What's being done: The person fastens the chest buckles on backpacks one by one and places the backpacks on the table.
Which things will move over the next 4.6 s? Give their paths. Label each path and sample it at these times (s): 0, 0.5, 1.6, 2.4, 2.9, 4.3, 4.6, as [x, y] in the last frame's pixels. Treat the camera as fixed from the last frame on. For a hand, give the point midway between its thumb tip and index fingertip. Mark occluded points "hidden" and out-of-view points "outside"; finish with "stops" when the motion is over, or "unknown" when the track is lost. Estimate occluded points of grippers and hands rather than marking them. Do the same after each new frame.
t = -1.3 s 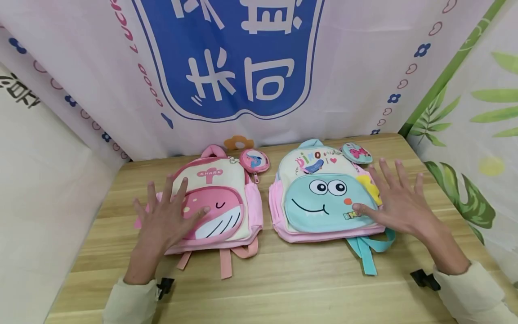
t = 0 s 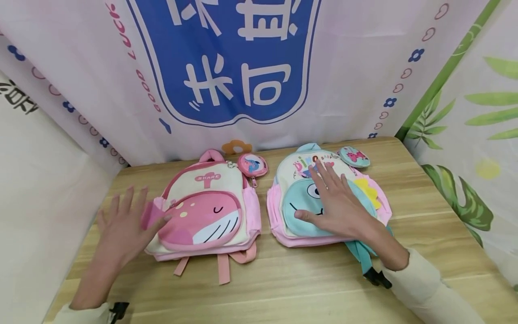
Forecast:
pink whale backpack: [206, 209] [206, 209] [206, 209] [205, 209] [204, 209] [196, 208] [192, 202]
left hand: [152, 200] [146, 202] [142, 204] [148, 212] [150, 214] [134, 202] [129, 194]

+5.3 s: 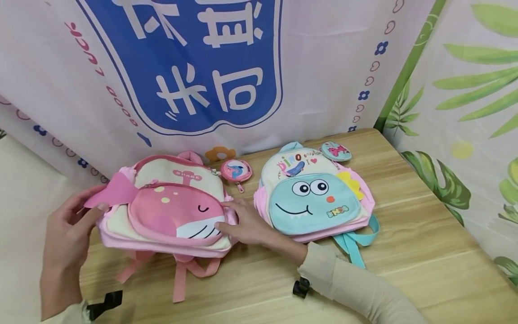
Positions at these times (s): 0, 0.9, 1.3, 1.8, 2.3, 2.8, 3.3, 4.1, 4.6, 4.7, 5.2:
pink whale backpack: [170, 207] [165, 203] [160, 202] [156, 202] [152, 202] [156, 201] [161, 201] [168, 202] [173, 201] [174, 200] [188, 198]
left hand: [100, 196] [101, 185] [101, 184] [103, 177] [106, 173] [116, 174] [121, 174] [130, 174] [139, 173] [142, 174] [163, 172]
right hand: [212, 213] [207, 215] [204, 217] [199, 219] [192, 223] [195, 224] [199, 223] [201, 217] [201, 196] [200, 191] [202, 171]

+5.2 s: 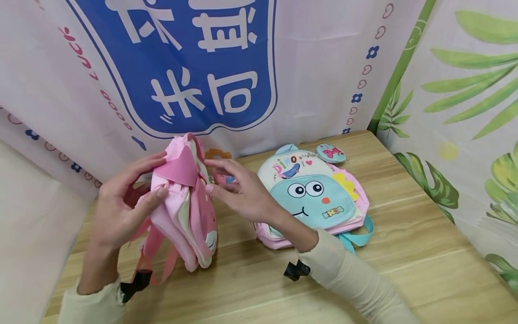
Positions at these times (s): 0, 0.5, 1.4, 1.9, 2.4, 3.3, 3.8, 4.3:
pink whale backpack: [184, 201] [194, 200] [211, 198] [222, 197] [228, 197] [231, 198] [229, 200] [225, 201]
left hand: [159, 175] [180, 176] [193, 188] [173, 196] [164, 214] [181, 224] [182, 229] [179, 229]
right hand: [198, 174] [203, 170] [227, 168] [241, 164] [250, 161] [256, 166] [254, 170] [252, 176]

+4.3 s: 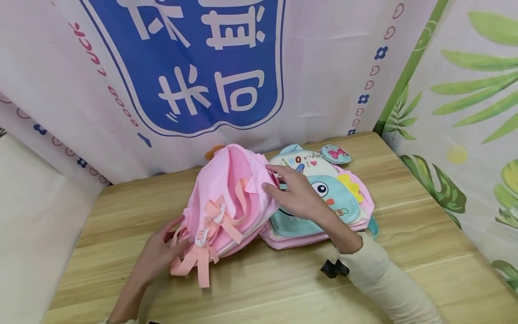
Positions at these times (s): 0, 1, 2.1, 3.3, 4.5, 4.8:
pink whale backpack: [230, 200] [212, 208] [198, 213] [195, 216] stops
left hand: [183, 227] [166, 224] [148, 225] [149, 228] [145, 222] [146, 222]
right hand: [257, 175] [247, 193] [237, 209] [235, 214] [200, 221] [190, 225]

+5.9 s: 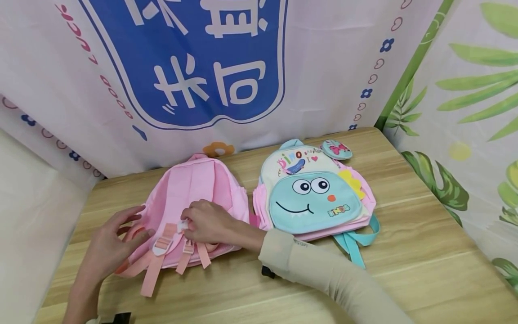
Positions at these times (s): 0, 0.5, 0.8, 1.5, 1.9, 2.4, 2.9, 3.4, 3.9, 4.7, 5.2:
left hand: [144, 220] [145, 220] [146, 220] [153, 219] [185, 224] [205, 232] [205, 234] [198, 235] [181, 225] [164, 218] [174, 217]
right hand: [178, 225] [179, 224] [182, 221] [197, 203] [206, 199] [208, 199] [208, 200] [207, 202] [206, 204] [205, 207] [201, 210]

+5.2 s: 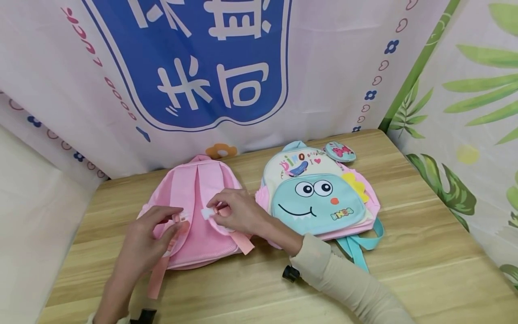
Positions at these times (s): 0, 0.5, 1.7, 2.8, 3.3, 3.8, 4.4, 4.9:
right hand: [203, 212] [200, 213] [190, 214] stops

